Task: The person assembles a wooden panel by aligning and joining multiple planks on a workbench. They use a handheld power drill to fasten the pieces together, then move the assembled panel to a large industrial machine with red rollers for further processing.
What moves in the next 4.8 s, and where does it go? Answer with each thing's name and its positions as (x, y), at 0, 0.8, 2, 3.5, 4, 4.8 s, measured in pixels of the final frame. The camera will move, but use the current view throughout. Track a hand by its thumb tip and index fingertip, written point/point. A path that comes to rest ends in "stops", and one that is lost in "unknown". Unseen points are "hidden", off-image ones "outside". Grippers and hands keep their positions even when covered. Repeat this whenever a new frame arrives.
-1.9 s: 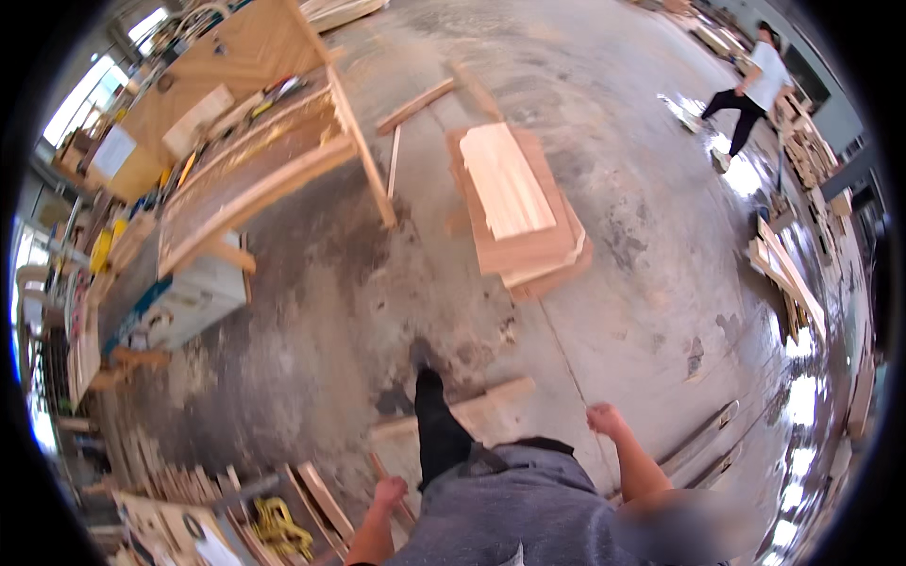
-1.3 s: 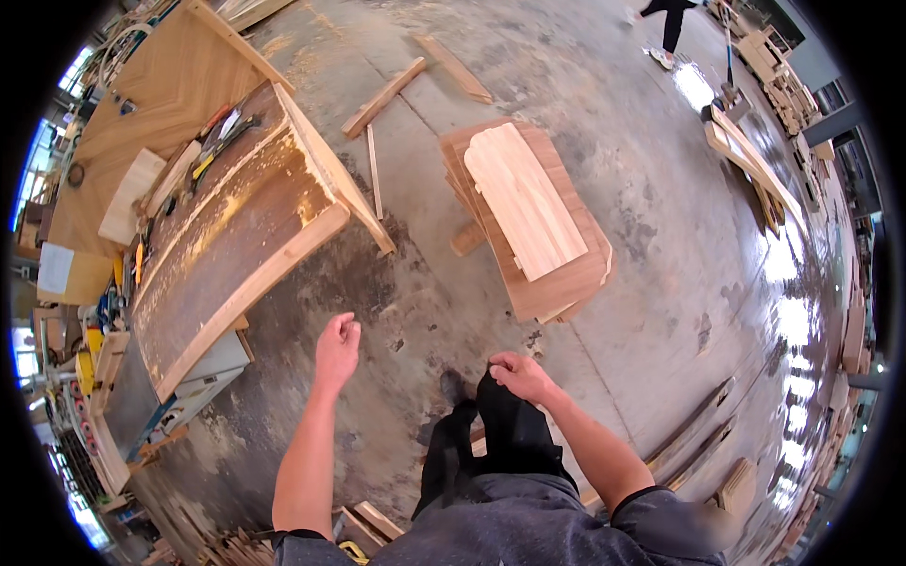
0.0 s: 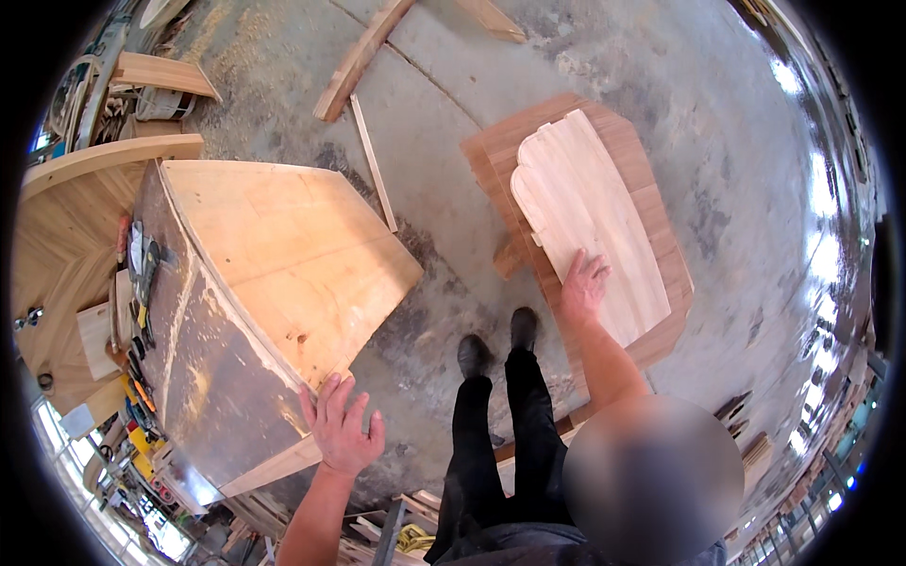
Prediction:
pale wooden template with edge tabs: (587, 226) (612, 286) (241, 413) (214, 459) stops
reddish wooden panel with clipped corners: (637, 191) (637, 191) (637, 191) (605, 261) (618, 300) (389, 338)
left hand: (372, 412)/(362, 400) (387, 403)/(372, 385) (221, 413)/(196, 396) (257, 423)/(221, 401) (551, 351)/(563, 342) (347, 511)/(331, 463)
right hand: (574, 285)/(587, 251) (662, 294)/(659, 285) (324, 497)/(330, 497) (585, 393)/(582, 388) (597, 445)/(594, 423) (608, 494)/(574, 467)

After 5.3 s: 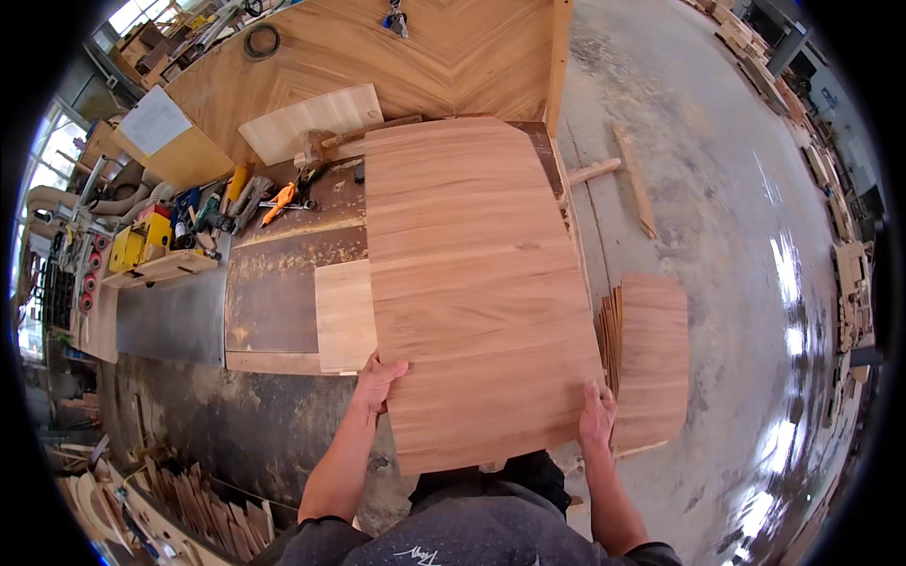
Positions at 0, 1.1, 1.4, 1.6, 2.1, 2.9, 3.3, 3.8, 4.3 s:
reddish wooden panel with clipped corners: (478, 283) (479, 273) (489, 284) (510, 288) (510, 287) (447, 277) (447, 280) (446, 282) (445, 271)
left hand: (408, 362)/(400, 341) (370, 347)/(353, 353) (375, 389)/(360, 392) (376, 402)/(368, 406) (373, 401)/(367, 403) (395, 397)/(389, 405) (394, 396)/(384, 401) (393, 395)/(386, 402) (405, 387)/(395, 394)
right hand: (590, 384)/(584, 385) (531, 384)/(528, 391) (538, 400)/(534, 400) (540, 395)/(536, 387) (542, 384)/(538, 386) (543, 375)/(558, 386) (530, 360)/(546, 361) (530, 360)/(541, 360) (540, 349)/(544, 345)

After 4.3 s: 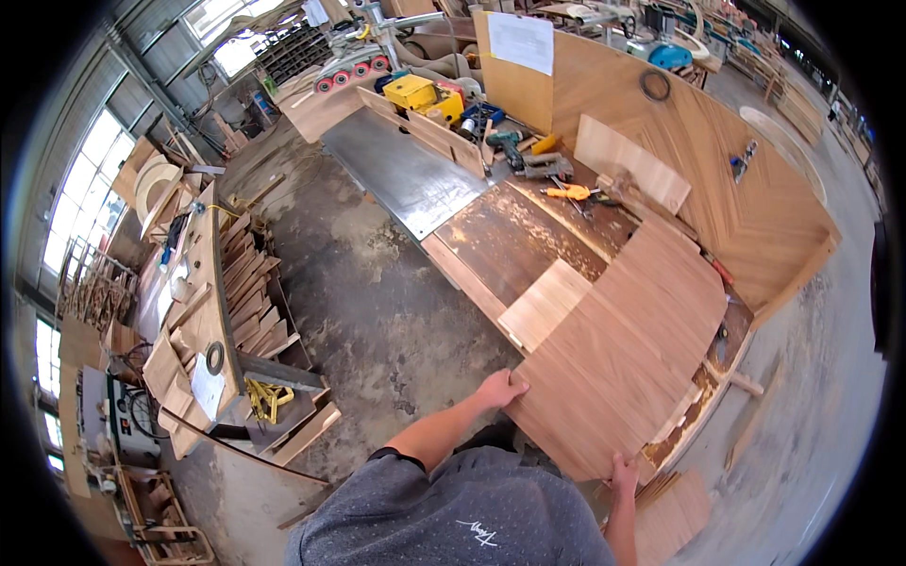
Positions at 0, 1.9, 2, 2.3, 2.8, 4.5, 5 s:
pale wooden template with edge tabs: (545, 304) (524, 321) (529, 316) (523, 323) (521, 318) (272, 224) (276, 182)
reddish wooden panel with clipped corners: (630, 347) (623, 351) (628, 352) (626, 360) (630, 350) (319, 175) (318, 156)
left hand: (528, 386)/(511, 383) (513, 374)/(512, 370) (513, 378)/(508, 371) (509, 382)/(506, 381) (506, 386)/(501, 373) (284, 238)/(284, 238) (278, 195)/(280, 196)
right hand: (616, 454)/(618, 455) (670, 380)/(689, 388) (671, 376)/(691, 385) (675, 375)/(683, 391) (684, 381)/(682, 389) (346, 145)/(358, 150) (344, 132)/(353, 138)

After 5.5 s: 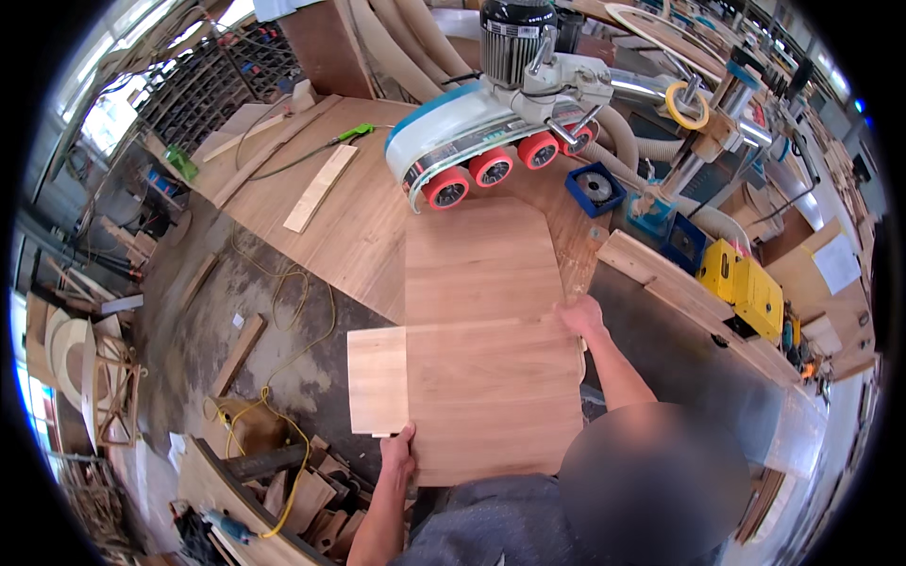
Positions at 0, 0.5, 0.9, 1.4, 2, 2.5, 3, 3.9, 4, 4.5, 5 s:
pale wooden template with edge tabs: (378, 381) (374, 290) (373, 262) (371, 248) stops
reddish wooden panel with clipped corners: (488, 340) (492, 300) (481, 283) (475, 281) (469, 278) (479, 268) (484, 268) (475, 271) (476, 272) (471, 273) (467, 271)
left hand: (413, 427)/(407, 419) (392, 341)/(390, 336) (380, 323)/(372, 327) (372, 334)/(365, 333) (369, 317)/(362, 313) (385, 284)/(378, 279) (399, 292)/(380, 274) (393, 293)/(376, 276) (394, 293)/(377, 276) (381, 300)/(369, 280) (431, 308)/(426, 271)
right hand: (551, 309)/(566, 308) (545, 346)/(569, 332) (536, 331)/(557, 315) (506, 365)/(529, 350) (518, 338)/(524, 334) (535, 303)/(540, 296) (548, 303)/(567, 291) (529, 304)/(543, 304) (529, 302)/(540, 307) (516, 314)/(529, 321) (547, 293)/(550, 299)

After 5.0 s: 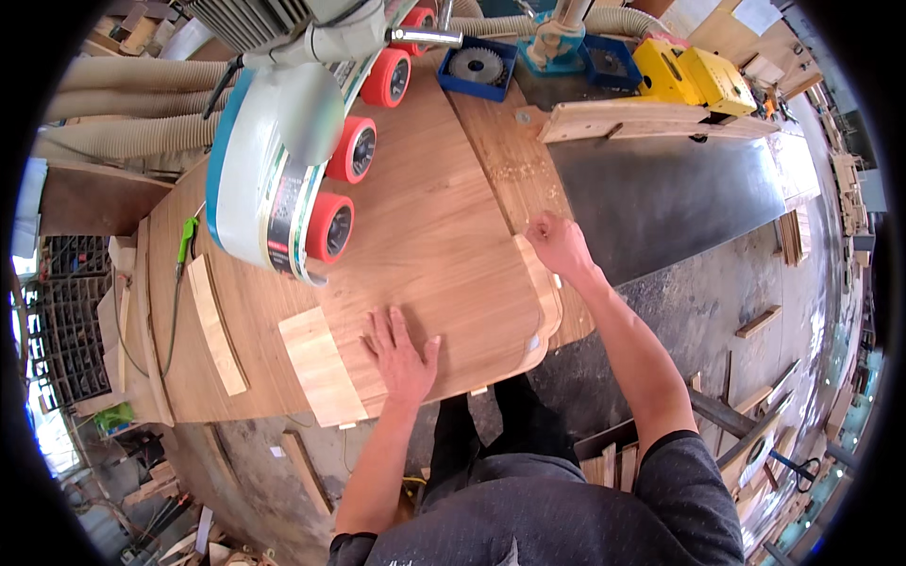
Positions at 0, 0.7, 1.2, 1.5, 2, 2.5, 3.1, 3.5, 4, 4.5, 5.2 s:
reddish wooden panel with clipped corners: (422, 262) (422, 262) (422, 262) (422, 262) (418, 249) (423, 246) (426, 242) (429, 249) (428, 244) (426, 240) (433, 258)
blue tray holding a silver saw blade: (477, 68) (477, 71) (494, 65) (496, 63) (496, 71) stops
left hand: (431, 341)/(390, 312) (443, 343)/(403, 311) (443, 347)/(403, 315) (443, 345)/(403, 313) (442, 340)/(402, 308) (441, 342)/(402, 310) (404, 345)/(346, 319) (378, 334)/(326, 314) (406, 353)/(370, 316) (439, 390)/(421, 336) (456, 403)/(442, 353)
right hand: (531, 227)/(535, 227) (507, 94)/(509, 100) (532, 71)/(531, 70) (534, 66)/(534, 66) (476, 176)/(485, 161) (466, 182)/(487, 191) (531, 324)/(567, 298) (525, 318)/(563, 296) (525, 313)/(543, 293) (528, 283)/(544, 257) (477, 178)/(499, 200)

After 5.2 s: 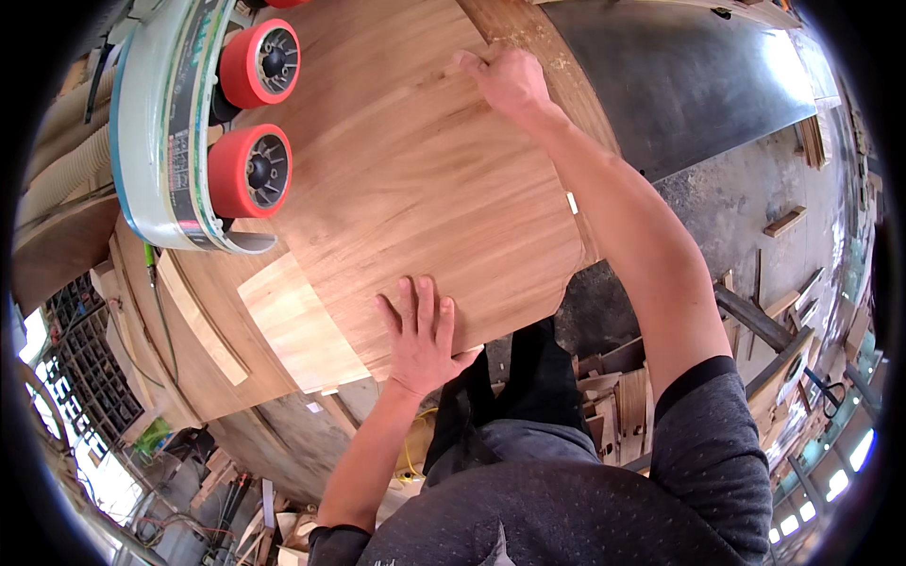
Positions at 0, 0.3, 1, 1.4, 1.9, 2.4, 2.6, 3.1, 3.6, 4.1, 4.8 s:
reddish wooden panel with clipped corners: (418, 170) (421, 171) (409, 150) (400, 169) (419, 205) (412, 171) (409, 164) (412, 156) (414, 154) (412, 158) (404, 155)
left hand: (478, 345)/(448, 292) (476, 346)/(450, 292) (460, 349)/(445, 296) (342, 291)/(296, 288) (342, 265)/(301, 262) (343, 268)/(306, 261) (340, 269)/(304, 262) (337, 270)/(297, 259) (319, 241)/(284, 232) (320, 246)/(286, 236) (313, 250)/(278, 238)
right hand: (453, 58)/(490, 82) (457, 57)/(491, 68) (519, 210)/(553, 173) (522, 205)/(562, 159) (529, 199)/(567, 151) (530, 202)/(569, 153) (521, 202)/(566, 150) (516, 205)/(560, 153) (516, 207)/(559, 156) (516, 209)/(556, 157) (510, 211)/(548, 157)

